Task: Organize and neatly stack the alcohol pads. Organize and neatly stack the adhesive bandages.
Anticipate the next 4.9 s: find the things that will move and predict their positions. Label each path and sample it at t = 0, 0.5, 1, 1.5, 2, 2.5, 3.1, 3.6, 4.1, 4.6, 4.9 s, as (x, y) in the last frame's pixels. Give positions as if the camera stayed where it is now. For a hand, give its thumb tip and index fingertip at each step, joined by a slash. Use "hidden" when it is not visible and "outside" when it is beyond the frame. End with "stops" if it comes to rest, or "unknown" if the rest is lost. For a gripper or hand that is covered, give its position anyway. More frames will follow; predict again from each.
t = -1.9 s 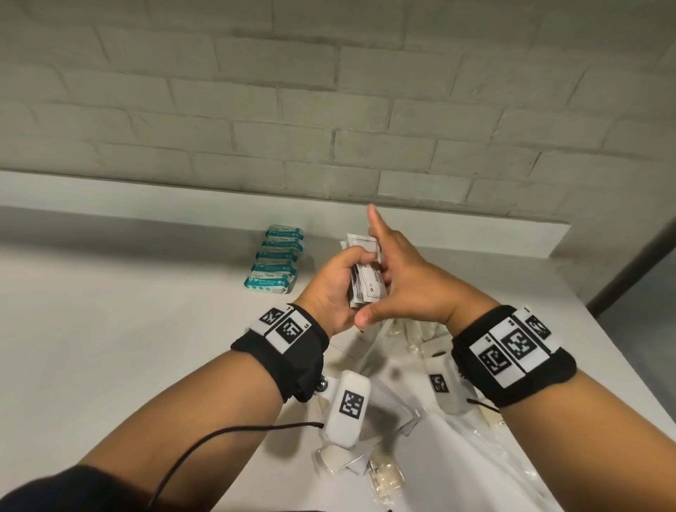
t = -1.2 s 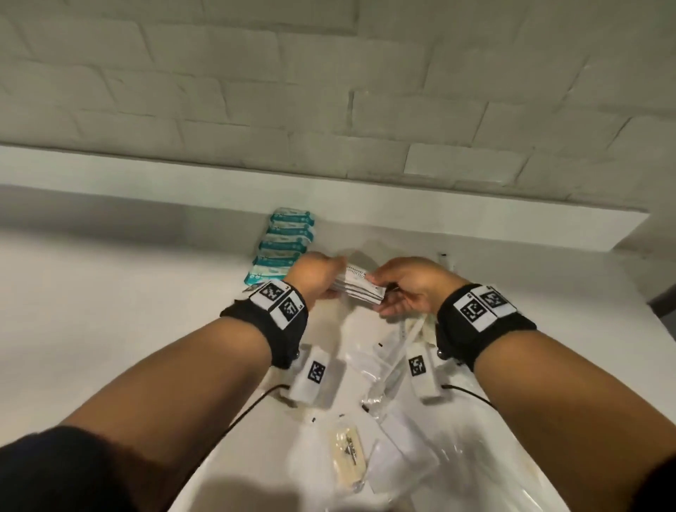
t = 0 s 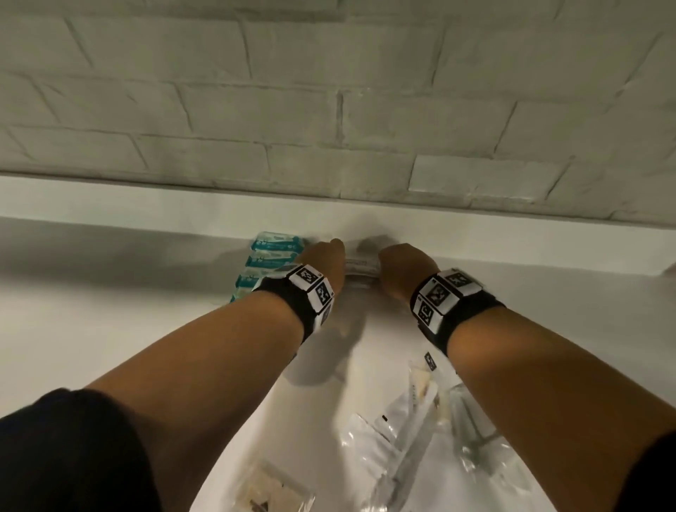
stack of white printed packets: (361, 268) (361, 255) (356, 256) stops
left hand: (329, 261)/(332, 252) (328, 246)/(323, 233) (325, 264)/(323, 267) (383, 425)/(382, 393) (345, 468)/(337, 429) outside/(372, 511) outside outside outside outside outside
right hand: (384, 271)/(379, 260) (380, 261)/(370, 250) (386, 258)/(379, 254) (458, 409)/(435, 392) (421, 429)/(395, 398) (428, 430)/(430, 415) outside/(453, 497) outside outside/(547, 457) (598, 481)/(576, 439) (561, 467)/(537, 462)

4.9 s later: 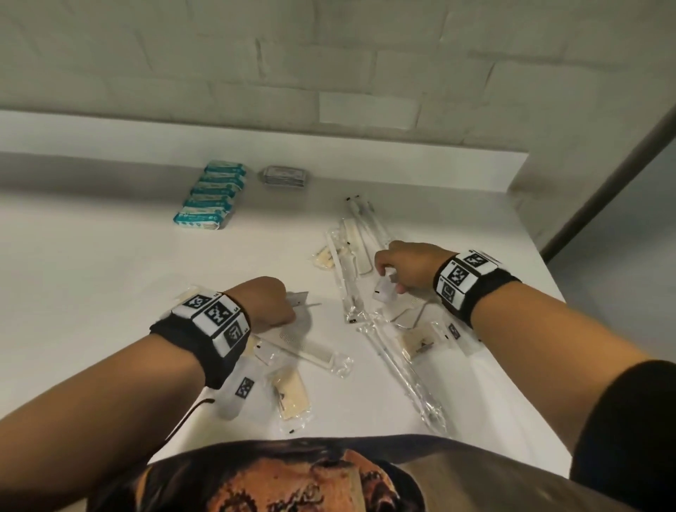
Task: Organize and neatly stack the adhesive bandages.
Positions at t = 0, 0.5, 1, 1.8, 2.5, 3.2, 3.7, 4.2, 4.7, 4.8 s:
bunch of plain white sachets: hidden (305, 238) (270, 233) (290, 218) (254, 184) (251, 189) (273, 199) (246, 194) (255, 194) (266, 201)
left hand: (289, 314)/(278, 314) (282, 218)/(291, 226) (284, 221)/(302, 233) (307, 241)/(318, 215) (271, 194)/(270, 181) (277, 217)/(275, 196) (284, 230)/(287, 204) (269, 194)/(290, 210) (270, 213)/(269, 191) (272, 219)/(269, 203)
right hand: (397, 281)/(383, 279) (324, 235)/(333, 224) (278, 195)/(296, 202) (332, 177)/(317, 171) (284, 229)/(297, 212) (307, 218)/(295, 217) (282, 254)/(280, 229) (292, 197)/(289, 181) (298, 237)/(290, 234) (303, 220)/(305, 214)

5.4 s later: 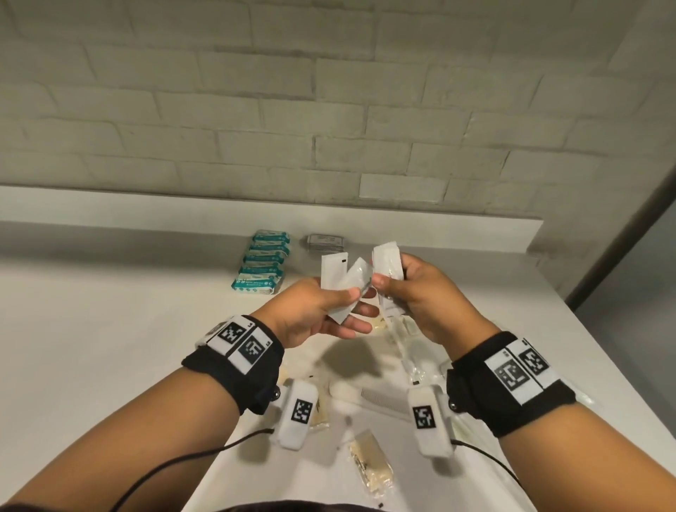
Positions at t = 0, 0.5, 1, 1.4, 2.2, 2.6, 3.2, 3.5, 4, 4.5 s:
bunch of plain white sachets: (361, 280) (354, 290) (369, 286) (398, 267) (328, 264) (341, 293) (318, 270) (328, 339) (315, 328) (326, 267)
left hand: (358, 287)/(371, 292) (345, 286)/(351, 259) (337, 248)/(355, 269) (338, 277)/(336, 281) (348, 253)/(348, 255) (353, 287)/(363, 280) (330, 244)/(343, 253) (317, 343)/(319, 312) (311, 347)/(312, 330) (319, 272)/(315, 271)
right hand: (371, 279)/(367, 269) (381, 313)/(366, 309) (361, 296)/(364, 277) (389, 277)/(390, 267) (335, 292)/(370, 220) (334, 322)/(327, 227) (323, 273)/(327, 276) (327, 342)/(335, 341) (328, 329)/(325, 323) (338, 276)/(337, 273)

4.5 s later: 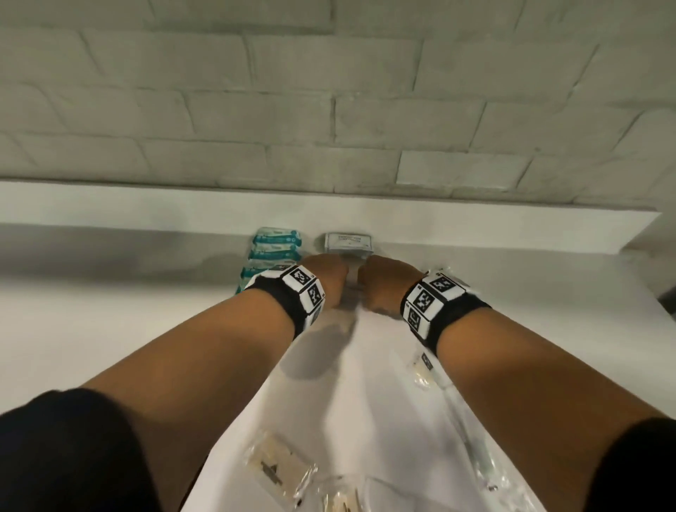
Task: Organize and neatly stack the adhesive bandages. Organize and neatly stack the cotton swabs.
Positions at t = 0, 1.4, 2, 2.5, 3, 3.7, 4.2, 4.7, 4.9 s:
bunch of plain white sachets: (353, 287) (348, 272) stops
bunch of beige packets in clear wrap: hidden hidden hidden hidden hidden (506, 455) (363, 452) (242, 449) (243, 443)
left hand: (343, 294)/(337, 290) (261, 508)/(296, 447) outside outside outside/(410, 479) (514, 445)/(543, 426) (393, 475)/(404, 453) (272, 417)/(294, 405) (266, 464)/(282, 408)
right hand: (370, 300)/(367, 291) (460, 386)/(423, 359) outside outside outside/(597, 489) (513, 459)/(496, 410) (384, 483)/(420, 472) (344, 437)/(350, 470) (308, 456)/(280, 483)

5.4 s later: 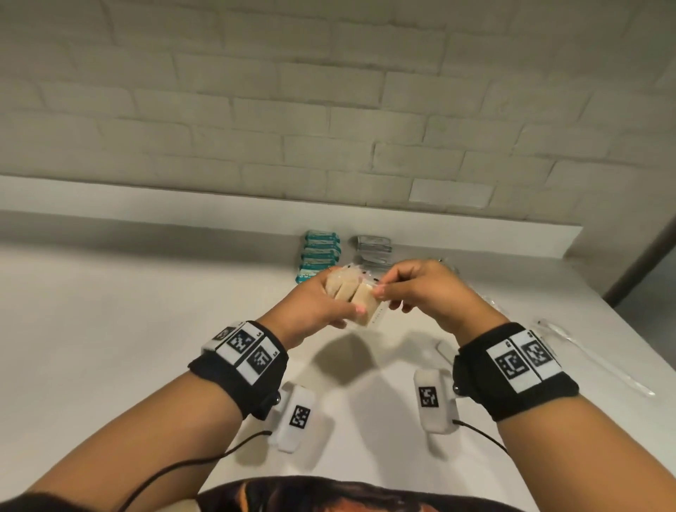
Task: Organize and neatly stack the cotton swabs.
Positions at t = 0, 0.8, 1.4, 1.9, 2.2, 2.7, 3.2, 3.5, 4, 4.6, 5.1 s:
bunch of beige packets in clear wrap: (354, 292) (321, 285) (329, 284) (329, 291) (314, 294) (318, 300) (327, 298) (334, 293) (319, 291) (341, 284) (341, 283)
left hand: (365, 310)/(361, 277) (330, 284)/(333, 273) (343, 288)/(340, 273) (340, 302)/(342, 286) (337, 287)/(336, 284) (324, 296)/(326, 286) (347, 294)/(354, 289) (349, 300)/(343, 285) (329, 290)/(334, 280) (358, 299)/(357, 289) (348, 289)/(342, 282)
right hand: (375, 292)/(379, 291) (342, 298)/(347, 293) (363, 272)/(361, 260) (355, 297)/(358, 286) (386, 282)/(385, 287) (365, 333)/(365, 336) (358, 293)/(351, 287) (361, 279)/(364, 280) (372, 347)/(372, 347) (349, 279)/(354, 285) (362, 286)/(370, 291)

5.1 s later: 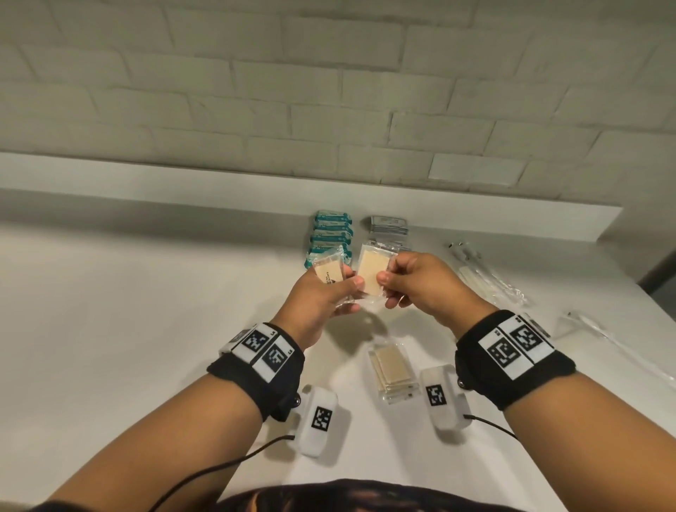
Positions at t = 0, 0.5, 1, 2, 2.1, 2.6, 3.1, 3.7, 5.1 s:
bunch of beige packets in clear wrap: (354, 273) (350, 284) (395, 370) (395, 370) (395, 370) (395, 370) (399, 358) (386, 328) (397, 261)
left hand: (361, 279)/(354, 272) (366, 290)/(356, 278) (343, 287)/(346, 273) (368, 295)/(367, 282) (370, 294)/(369, 284) (380, 351)/(372, 369) (381, 349)/(381, 350) (384, 355)/(386, 297) (398, 266)/(391, 271)
right hand: (377, 276)/(385, 282) (378, 278)/(381, 278) (386, 330)/(389, 330) (373, 280)/(378, 279) (385, 278)/(391, 277) (388, 331)/(400, 324) (391, 366)/(392, 353) (394, 353)/(392, 320) (398, 266)/(402, 271)

